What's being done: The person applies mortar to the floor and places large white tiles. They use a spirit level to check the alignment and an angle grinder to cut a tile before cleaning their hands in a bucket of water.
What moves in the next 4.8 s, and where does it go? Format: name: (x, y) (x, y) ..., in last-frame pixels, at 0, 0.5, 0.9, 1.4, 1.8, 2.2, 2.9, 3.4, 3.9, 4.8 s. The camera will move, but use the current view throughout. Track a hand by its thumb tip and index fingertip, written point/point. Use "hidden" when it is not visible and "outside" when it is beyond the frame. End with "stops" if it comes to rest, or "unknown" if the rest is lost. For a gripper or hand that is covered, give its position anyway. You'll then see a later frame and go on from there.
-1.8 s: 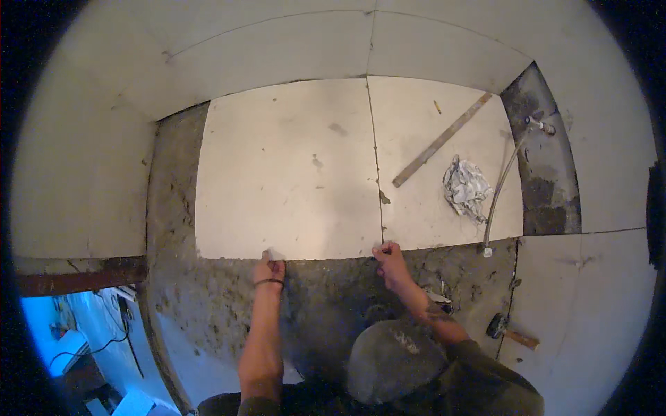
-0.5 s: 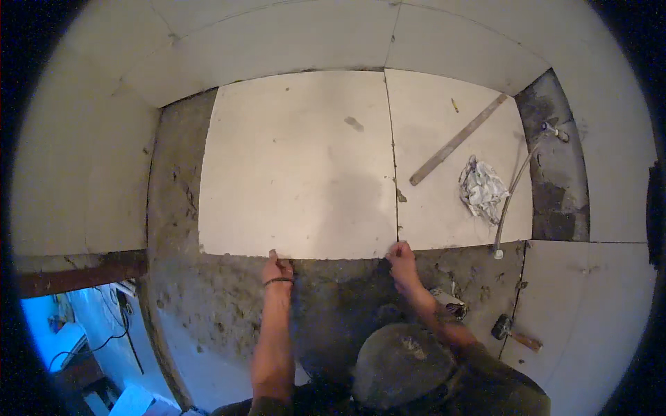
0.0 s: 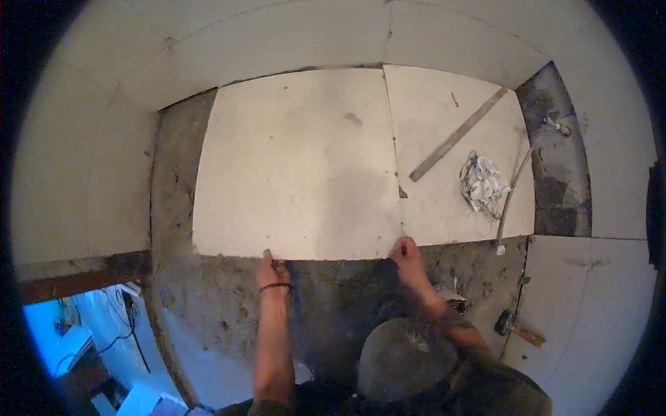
large white square tile: (300, 164) (261, 173) (258, 166) (246, 155) outside outside hidden hidden hidden (62, 315)
left hand: (264, 249)/(271, 251) (175, 236)/(206, 227) (145, 170)/(149, 189) (160, 186)/(153, 198) (141, 411)/(146, 413) outside (71, 376)/(73, 373) unknown
right hand: (392, 253)/(398, 249) (416, 199)/(412, 199) (424, 173)/(422, 174) (449, 143)/(448, 141) unknown

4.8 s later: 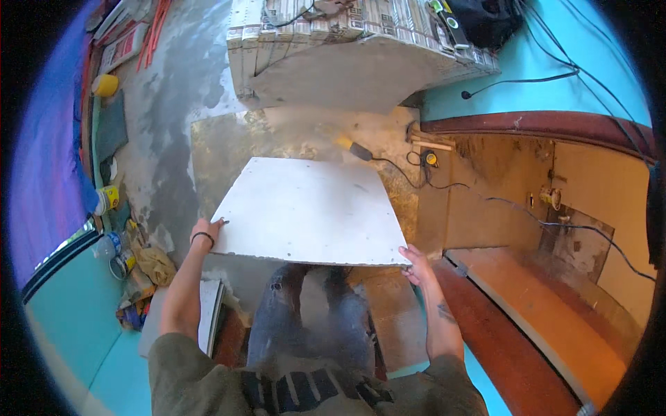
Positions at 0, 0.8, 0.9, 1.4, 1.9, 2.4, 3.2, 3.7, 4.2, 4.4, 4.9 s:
large white square tile: (312, 210) (310, 220) (309, 219) (308, 220) (303, 237) (290, 251) (337, 229) (333, 223) (337, 210) (333, 189) (339, 216)
left hand: (221, 222)/(209, 228) (246, 255)/(245, 259) (247, 254)/(246, 258) (246, 249)/(244, 255) (216, 209)/(231, 195) (339, 189)/(338, 182) (402, 249)/(407, 244) (334, 225)/(330, 218) (355, 166)/(350, 157) (352, 160)/(348, 155) (337, 203)/(331, 200)
right hand: (402, 249)/(399, 250) (371, 275)/(378, 275) (366, 272)/(372, 274) (364, 266)/(366, 271) (365, 299)/(362, 304) (257, 332)/(245, 331) (245, 223)/(240, 210) (239, 205)/(233, 193) (261, 202)/(256, 200) (277, 236)/(277, 239) (403, 274)/(413, 273)

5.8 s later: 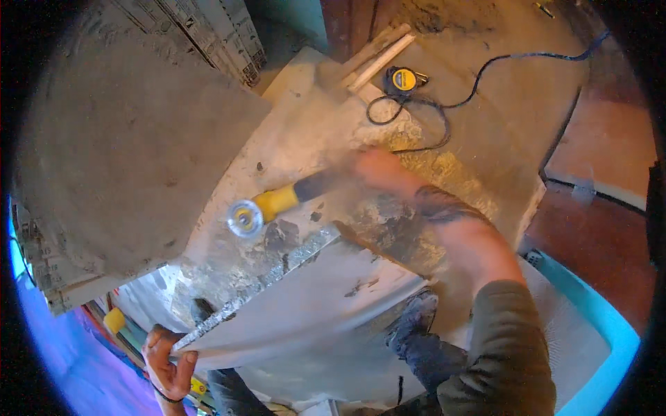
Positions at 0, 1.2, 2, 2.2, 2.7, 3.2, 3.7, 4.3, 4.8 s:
large white square tile: (307, 307) (298, 248) (307, 253) stops
yellow and black angle grinder: (281, 200) (496, 241) (450, 171) (417, 163) (415, 168) stops
left hand: (195, 356)/(183, 344) (209, 206)/(209, 204) (163, 282)/(147, 259) (140, 351)/(119, 334) outside (92, 341)/(81, 327) (105, 375)/(88, 352) outside outside
right hand: (357, 176)/(356, 171) (484, 279)/(490, 262) (460, 216)/(471, 199) (439, 197)/(446, 180) (467, 256)/(499, 227) outside outside outside outside

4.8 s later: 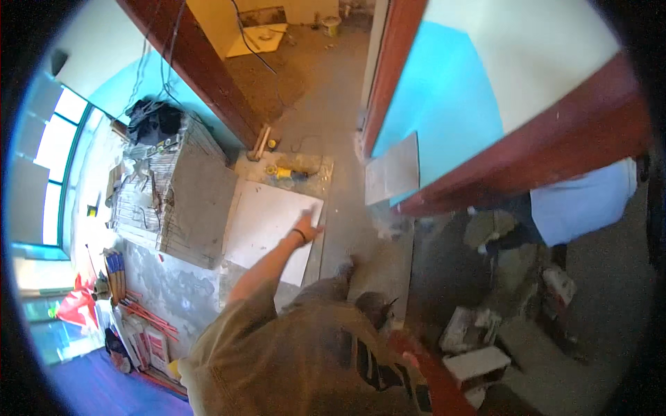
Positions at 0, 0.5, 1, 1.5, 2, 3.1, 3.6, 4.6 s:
left hand: (323, 231)/(312, 210) (257, 307)/(249, 300) (258, 200)/(238, 200) (303, 51)/(292, 46) (268, 46)/(254, 46) (328, 20)/(329, 24) (338, 31)/(337, 34) (339, 28)/(338, 31)
right hand: (399, 334)/(401, 332) (412, 256)/(419, 252) (354, 103)/(363, 96) (336, 80)/(340, 78) (340, 55)/(347, 56) (336, 26)/(337, 25) (341, 35)/(339, 39) (337, 29)/(338, 33)

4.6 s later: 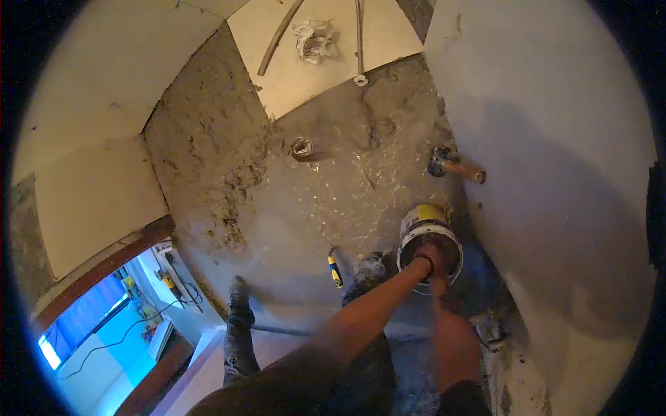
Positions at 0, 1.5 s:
left hand: (440, 250)/(437, 241) (449, 262)/(446, 250)
right hand: (431, 246)/(425, 246) (441, 261)/(437, 253)

